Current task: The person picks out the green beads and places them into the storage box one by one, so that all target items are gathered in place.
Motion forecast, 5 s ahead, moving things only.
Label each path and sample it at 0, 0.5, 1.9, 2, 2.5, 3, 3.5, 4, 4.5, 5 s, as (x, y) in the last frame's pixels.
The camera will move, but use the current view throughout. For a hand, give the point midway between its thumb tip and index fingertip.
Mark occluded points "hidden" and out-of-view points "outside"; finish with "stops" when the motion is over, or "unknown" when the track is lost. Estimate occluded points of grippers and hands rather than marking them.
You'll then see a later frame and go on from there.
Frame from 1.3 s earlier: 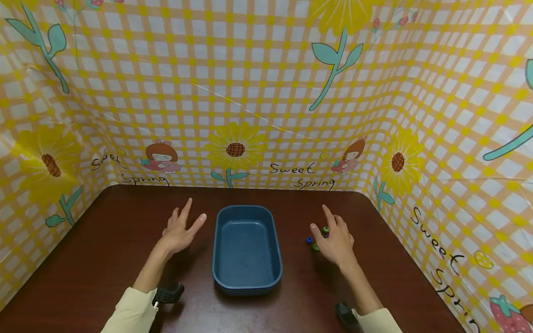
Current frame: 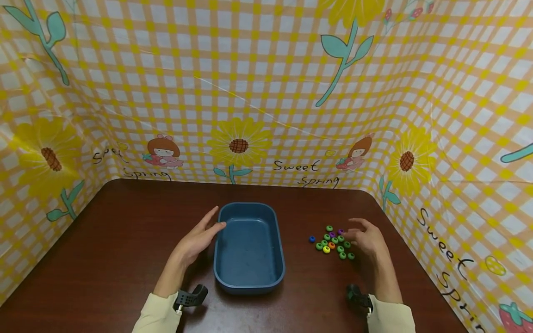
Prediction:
green bead: (351, 256) (351, 256) (350, 256) (350, 256) (348, 249) (326, 232) (302, 220) (281, 213) (272, 217) (270, 219)
right hand: (359, 226) (361, 239) (363, 255) (363, 255) (360, 247) (338, 230) (316, 217) (295, 212) (286, 216) (284, 216)

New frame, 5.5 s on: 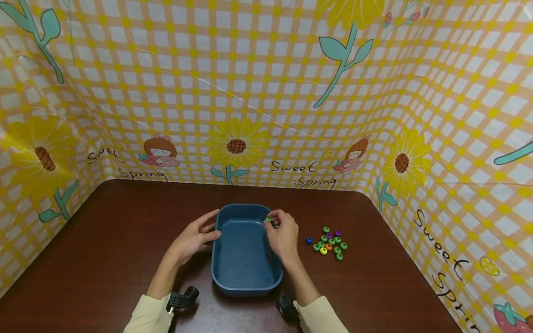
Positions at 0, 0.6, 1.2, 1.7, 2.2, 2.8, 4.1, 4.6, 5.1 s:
green bead: (268, 220) (271, 220) (239, 225) stops
green bead: (344, 246) (344, 246) (344, 246) (344, 246) (344, 246) (344, 246) (343, 246) (343, 245) (335, 231)
right hand: (281, 217) (282, 217) (282, 216) (300, 208) (333, 214) (355, 230) (353, 244) (355, 242) (346, 229)

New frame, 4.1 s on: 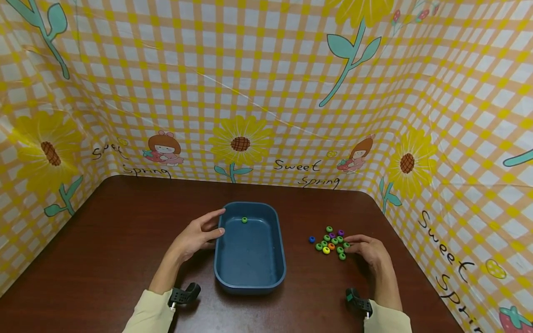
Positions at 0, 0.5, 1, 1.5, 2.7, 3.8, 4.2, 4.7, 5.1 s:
green bead: (346, 245) (347, 244) (339, 230) (308, 224) (278, 222) (253, 225) stops
right hand: (356, 243) (358, 242) (349, 228) (319, 222) (289, 220) (289, 221) (294, 217) (310, 217) (327, 221)

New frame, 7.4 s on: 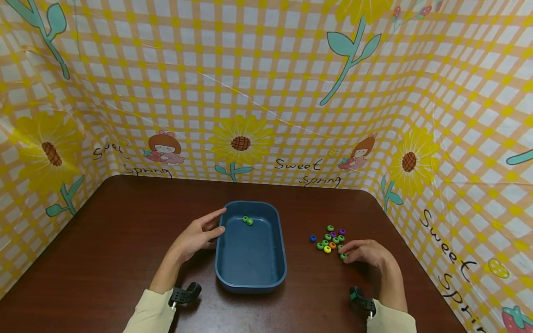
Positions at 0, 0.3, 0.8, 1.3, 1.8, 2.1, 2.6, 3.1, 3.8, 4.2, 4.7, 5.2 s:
green bead: (343, 256) (343, 256) (339, 247) (325, 230) (309, 218) (297, 215) (282, 216) (275, 218) (261, 223) stops
right hand: (355, 254) (355, 254) (350, 245) (337, 227) (321, 215) (310, 213) (295, 214) (290, 216) stops

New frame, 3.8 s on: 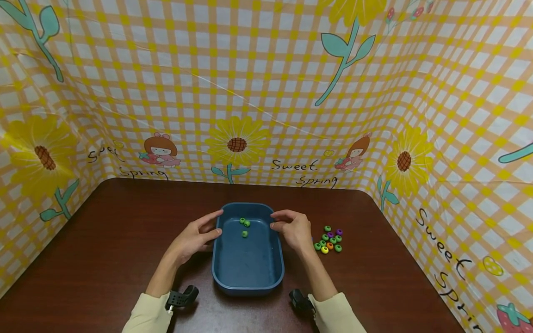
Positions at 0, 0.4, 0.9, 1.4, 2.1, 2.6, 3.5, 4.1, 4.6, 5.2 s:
green bead: (338, 247) (338, 247) (338, 247) (338, 247) (338, 247) (338, 247) (338, 247) (337, 246) (337, 246) (325, 234)
right hand: (286, 218) (286, 218) (287, 218) (287, 217) (309, 214) (332, 219) (350, 242) (348, 245) (349, 245) (337, 232)

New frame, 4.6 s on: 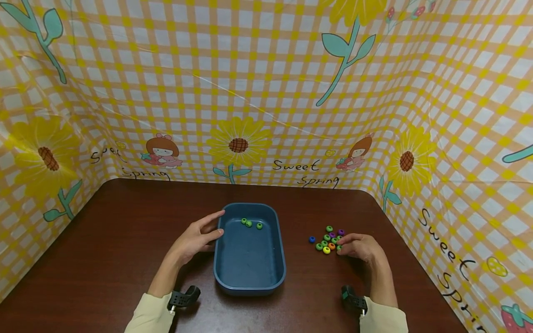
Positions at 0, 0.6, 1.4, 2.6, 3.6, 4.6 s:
green bead: (339, 247) (327, 234) (292, 221) (269, 224) (263, 231) (263, 231)
right hand: (351, 246) (339, 233) (305, 219) (282, 221) (282, 223) (286, 220)

